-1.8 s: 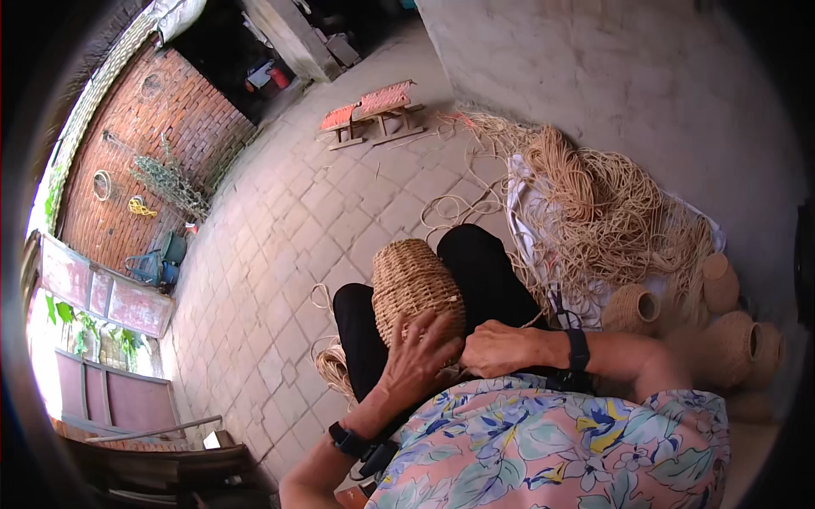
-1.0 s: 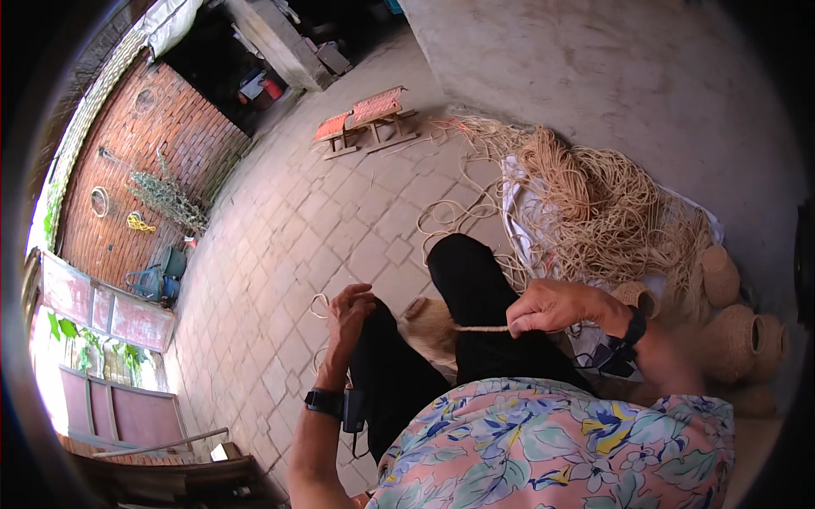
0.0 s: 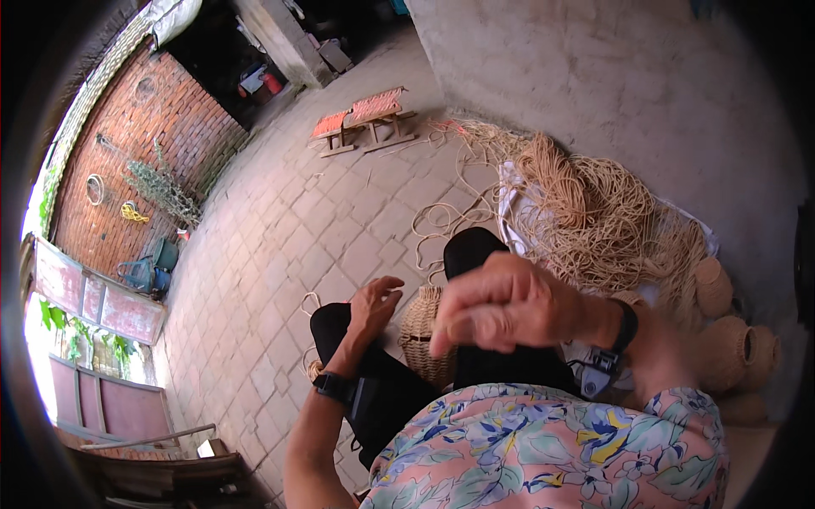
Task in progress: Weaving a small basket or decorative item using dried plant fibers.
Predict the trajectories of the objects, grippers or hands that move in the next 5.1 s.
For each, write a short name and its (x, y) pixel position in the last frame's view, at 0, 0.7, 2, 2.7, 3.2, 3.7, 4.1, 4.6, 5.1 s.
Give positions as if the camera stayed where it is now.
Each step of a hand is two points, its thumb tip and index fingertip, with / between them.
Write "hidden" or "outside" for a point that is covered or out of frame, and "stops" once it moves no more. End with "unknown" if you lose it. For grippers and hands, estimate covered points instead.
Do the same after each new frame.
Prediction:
vase-shaped woven fiber basket: (424, 333) (395, 286) (412, 312) (411, 313) (408, 311) (404, 308) (403, 308) (403, 306) (409, 306)
twisted fiber weaving strand: hidden (494, 217) (443, 369) (443, 369) (443, 369) (443, 369) (443, 369) (443, 369) (466, 327)
left hand: (398, 294)/(399, 285) (349, 267)/(362, 277) (401, 355)/(375, 319) (394, 358)/(347, 310) (399, 362)/(367, 312) (391, 347)/(365, 303) (365, 334)/(358, 303) (359, 326)/(361, 299) (373, 303)/(366, 279)
right hand: (456, 332)/(448, 355) (611, 143)/(598, 154) (463, 278)/(462, 241) (465, 282)/(463, 246) (458, 268)/(457, 245) (448, 261)/(449, 244) (444, 256)/(447, 244) (448, 250)/(450, 237) (484, 342)/(478, 337)

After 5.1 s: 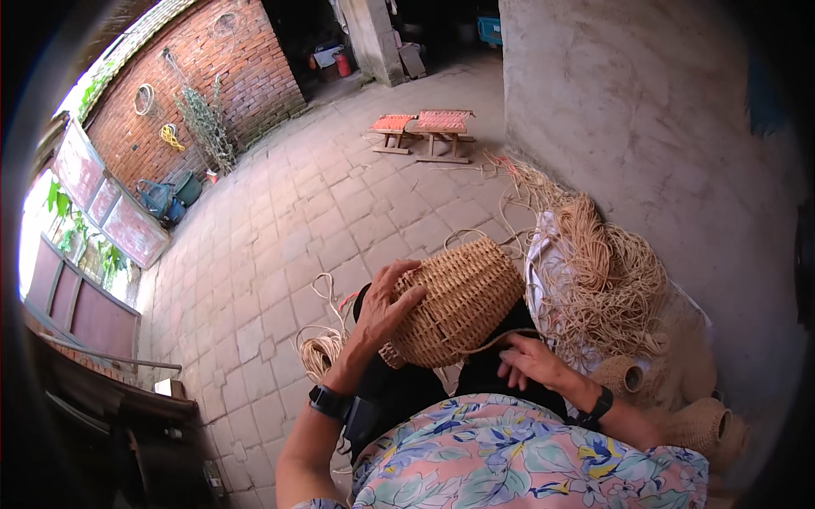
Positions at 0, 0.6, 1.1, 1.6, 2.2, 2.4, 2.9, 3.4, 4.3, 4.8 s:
vase-shaped woven fiber basket: (453, 303) (442, 283) (433, 308) (436, 306) (435, 303) (434, 302) (433, 300) (431, 301) (434, 302) (434, 307)
twisted fiber weaving strand: (506, 333) (502, 252) (494, 285) (505, 293) (499, 282) (501, 280) (509, 298) (480, 332) (486, 339) (369, 324)
left hand: (422, 290)/(417, 268) (404, 303)/(394, 285) (397, 312)/(385, 299) (406, 335)/(407, 327) (432, 341)/(444, 326) (435, 336)/(441, 324) (441, 323)/(439, 315) (439, 331)/(440, 328) (437, 347)/(449, 334) (229, 307)/(227, 305)
right hand: (502, 359)/(495, 354) (486, 280)/(486, 260) (468, 304)/(456, 309) (476, 314)/(472, 321) (464, 306)/(466, 310) (461, 308)/(461, 309) (459, 329)/(458, 322) (461, 323)/(463, 318) (467, 304)/(467, 307) (471, 316)/(466, 301)

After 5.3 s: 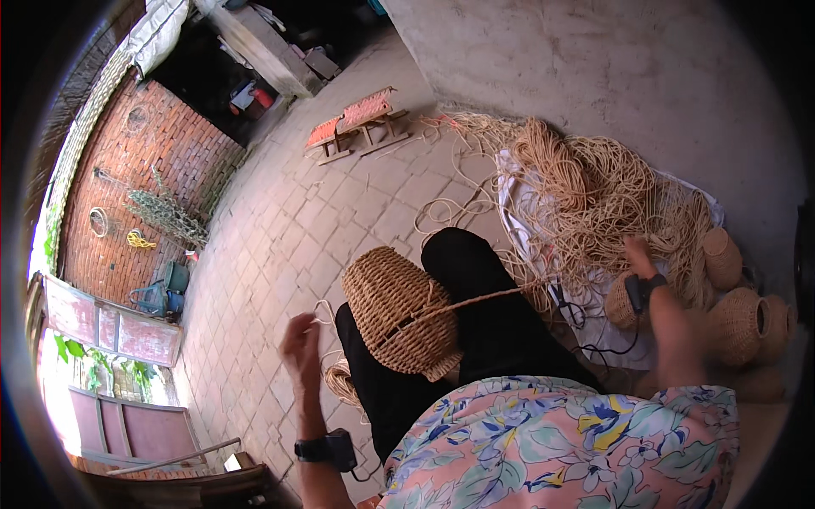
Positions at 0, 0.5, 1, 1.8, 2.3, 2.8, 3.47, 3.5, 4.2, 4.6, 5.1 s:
vase-shaped woven fiber basket: (400, 312) (397, 315) (395, 318) (416, 314) (416, 321) (423, 327) (418, 328) (419, 328) (410, 319) stops
twisted fiber weaving strand: (490, 295) (449, 313) (427, 313) (482, 253) (484, 262) (503, 290) (467, 249) (466, 239) (433, 317) (411, 319) (412, 318)
left hand: (316, 326)/(312, 316) (421, 319)/(421, 315) (418, 326)/(410, 319) (405, 332)/(402, 329) (404, 340)/(407, 339) (396, 337)/(399, 334) (392, 335)/(397, 333) (391, 336)/(396, 333) (404, 326)/(409, 321) (364, 324)/(362, 321) (400, 344)/(400, 329)
right hand: (619, 237)/(623, 251) (466, 311)/(467, 295) (437, 325)/(439, 313) (466, 156)/(479, 151) (500, 101)/(499, 69) (550, 65)/(549, 49) (509, 107)/(522, 101) (516, 52)/(531, 46) (449, 334)/(437, 308) (423, 314)/(428, 308) (420, 311)/(425, 309)

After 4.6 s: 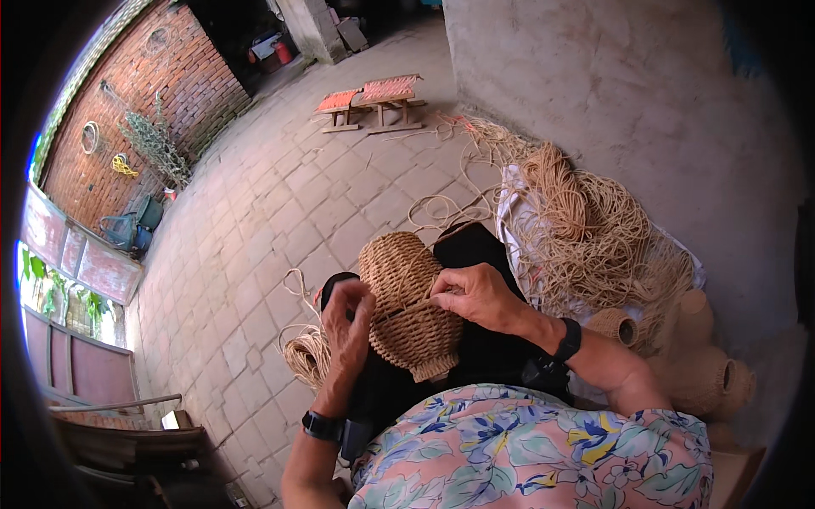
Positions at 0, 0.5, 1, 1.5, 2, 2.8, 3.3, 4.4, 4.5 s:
twisted fiber weaving strand: (420, 304) (421, 302) (415, 307) (505, 298) (412, 304) (418, 303) (432, 307) (452, 335) (451, 341)
left hand: (369, 299)/(368, 295) (402, 328)/(407, 313) (410, 323)/(410, 312) (407, 327)/(405, 315) (404, 316)/(405, 305) (404, 321)/(405, 289) (409, 322)/(411, 280) (407, 341)/(410, 325) (410, 342)/(413, 328)
right hand: (435, 302)/(440, 297) (432, 299)/(434, 297) (422, 300)/(427, 296) (419, 305)/(426, 300) (420, 297)/(425, 291) (427, 294)/(432, 288) (427, 287)/(433, 284) (434, 304)/(435, 296) (431, 306)/(431, 298)

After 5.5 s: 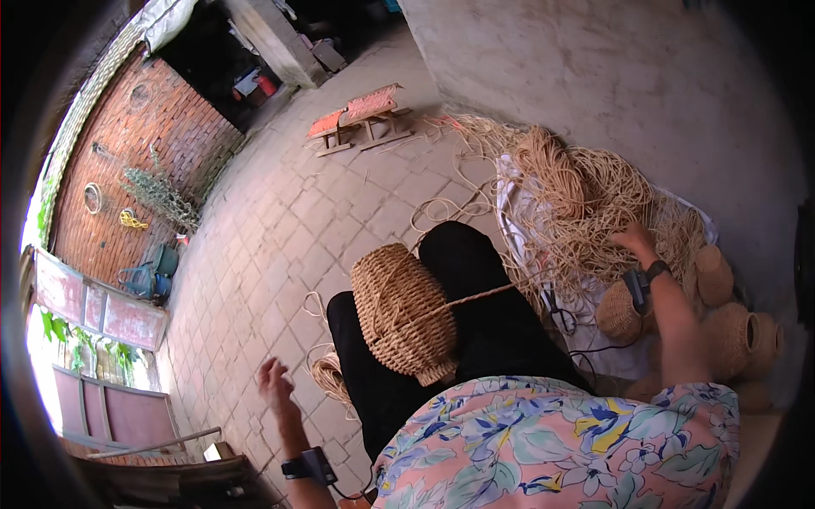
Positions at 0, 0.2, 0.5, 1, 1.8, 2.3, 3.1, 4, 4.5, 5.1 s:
twisted fiber weaving strand: (490, 291) (489, 297) (435, 315) (433, 312) (428, 313) (425, 317) (425, 320) (425, 335) (448, 341) (468, 292)
left hand: (278, 362)/(277, 358) (367, 338)/(365, 330) (413, 337)/(418, 325) (417, 336)/(420, 324) (416, 333)/(422, 305) (422, 334)/(426, 297) (436, 340)/(422, 289) (417, 351)/(394, 305) (367, 354)/(354, 333) (400, 349)/(389, 331)
right hand: (612, 232)/(625, 232) (526, 251)/(529, 237) (447, 321)/(448, 310) (447, 308)/(449, 305) (435, 312)/(440, 306) (430, 308)/(436, 304) (436, 324)/(428, 316) (427, 324)/(429, 320) (457, 306)/(455, 293) (522, 247)/(522, 237)

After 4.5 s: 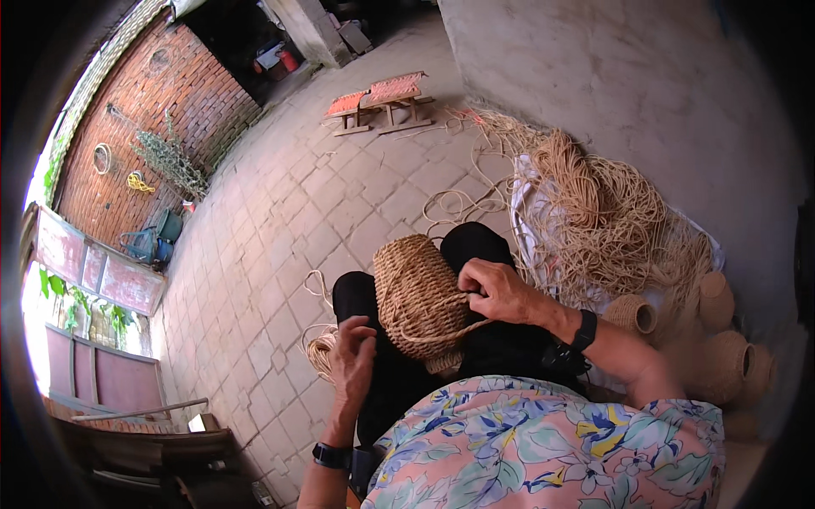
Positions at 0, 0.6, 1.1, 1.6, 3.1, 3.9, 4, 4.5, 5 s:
twisted fiber weaving strand: (456, 332) (478, 286) (487, 299) (448, 307) (447, 306) (453, 307) (456, 311) (444, 324) (445, 343)
left hand: (371, 338)/(360, 317) (406, 337)/(396, 317) (391, 331)/(390, 324) (414, 327)/(415, 318) (409, 323)/(413, 313) (440, 327)/(439, 288) (448, 331)/(444, 288) (433, 334)/(419, 285) (419, 341)/(404, 293)
right hand: (468, 298)/(468, 286) (534, 248)/(534, 238) (566, 244)/(574, 244) (458, 303)/(466, 299) (460, 300)/(465, 293) (468, 308)/(475, 299) (475, 308)/(483, 300) (456, 309)/(455, 304) (425, 318)/(419, 309)

